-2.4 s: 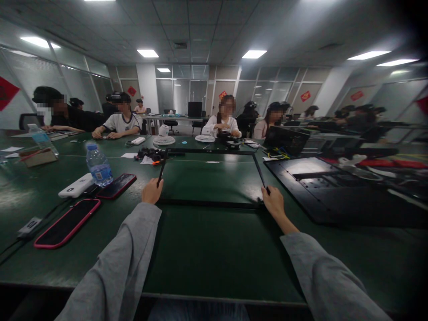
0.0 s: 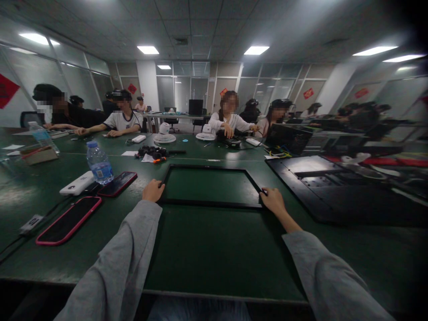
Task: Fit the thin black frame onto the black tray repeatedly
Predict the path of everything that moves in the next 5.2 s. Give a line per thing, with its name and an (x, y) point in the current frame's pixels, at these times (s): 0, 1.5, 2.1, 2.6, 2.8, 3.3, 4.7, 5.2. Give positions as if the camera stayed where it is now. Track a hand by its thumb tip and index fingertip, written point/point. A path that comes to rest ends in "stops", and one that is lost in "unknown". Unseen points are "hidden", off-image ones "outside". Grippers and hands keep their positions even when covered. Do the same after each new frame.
thin black rectangular frame: (211, 185) (220, 163) (215, 166) (211, 179) (210, 181) stops
left hand: (164, 184)/(163, 186) (162, 174)/(156, 167) (162, 177)/(160, 172) (163, 183)/(163, 182) (163, 184)/(163, 183) (164, 185)/(163, 183) (165, 183)/(164, 183) (170, 183)/(170, 179)
right hand: (262, 192)/(263, 189) (272, 183)/(275, 178) (267, 185)/(267, 181) (262, 190)/(263, 188) stops

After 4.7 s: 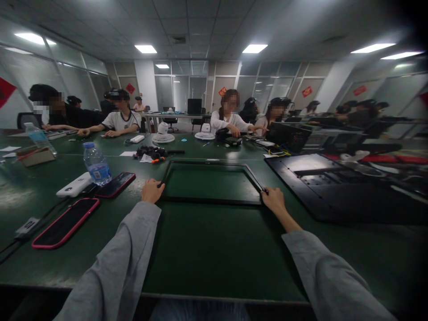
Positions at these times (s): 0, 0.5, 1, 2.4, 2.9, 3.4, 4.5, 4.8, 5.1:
thin black rectangular frame: (211, 182) (211, 183) (211, 183) (217, 160) (204, 137) (202, 138) (207, 174) stops
black plastic tray: (348, 187) (348, 187) (348, 187) hidden hidden (239, 176) (207, 174) stops
left hand: (164, 184)/(162, 184) (169, 183)/(168, 179) (182, 199)/(179, 192) (174, 184)/(172, 182) (167, 175)/(166, 175) (165, 174)/(162, 173) (177, 193)/(172, 189) (177, 195)/(172, 192) (163, 180)/(158, 173)

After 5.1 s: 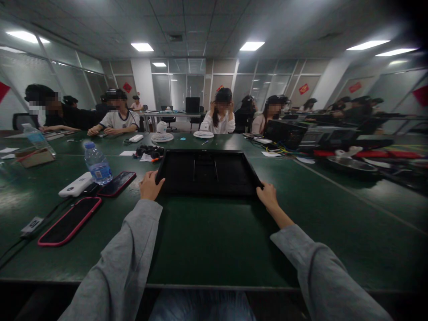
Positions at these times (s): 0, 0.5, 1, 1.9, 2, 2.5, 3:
left hand: (164, 178)/(159, 171) (159, 180)/(158, 179) stops

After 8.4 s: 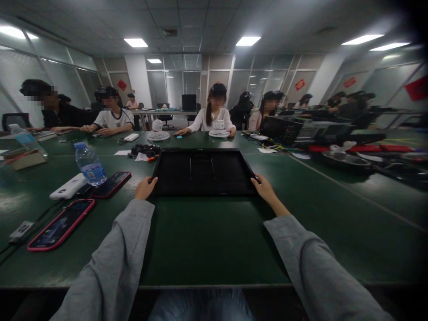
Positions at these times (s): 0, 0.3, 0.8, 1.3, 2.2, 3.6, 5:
left hand: (157, 178)/(153, 180) (156, 178)/(153, 179) (166, 176)/(160, 167) (194, 179)/(191, 165) (192, 185)/(197, 174) (160, 177)/(153, 170) (159, 177)/(156, 177)
right hand: (251, 178)/(252, 174) (253, 179)/(251, 173) (240, 176)/(249, 166) (195, 185)/(200, 171) (195, 186)/(194, 176) (229, 177)/(231, 169) (252, 177)/(253, 170)

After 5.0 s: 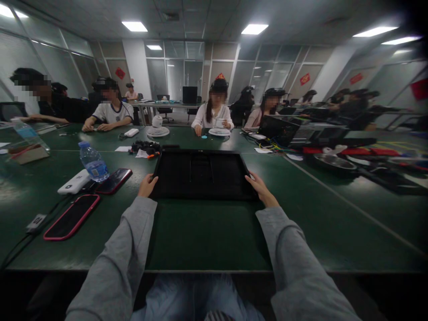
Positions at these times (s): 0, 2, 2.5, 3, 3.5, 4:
thin black rectangular frame: (202, 174) hidden (246, 156) (214, 169) (207, 157) (204, 171)
black plastic tray: (202, 174) (324, 183) stops

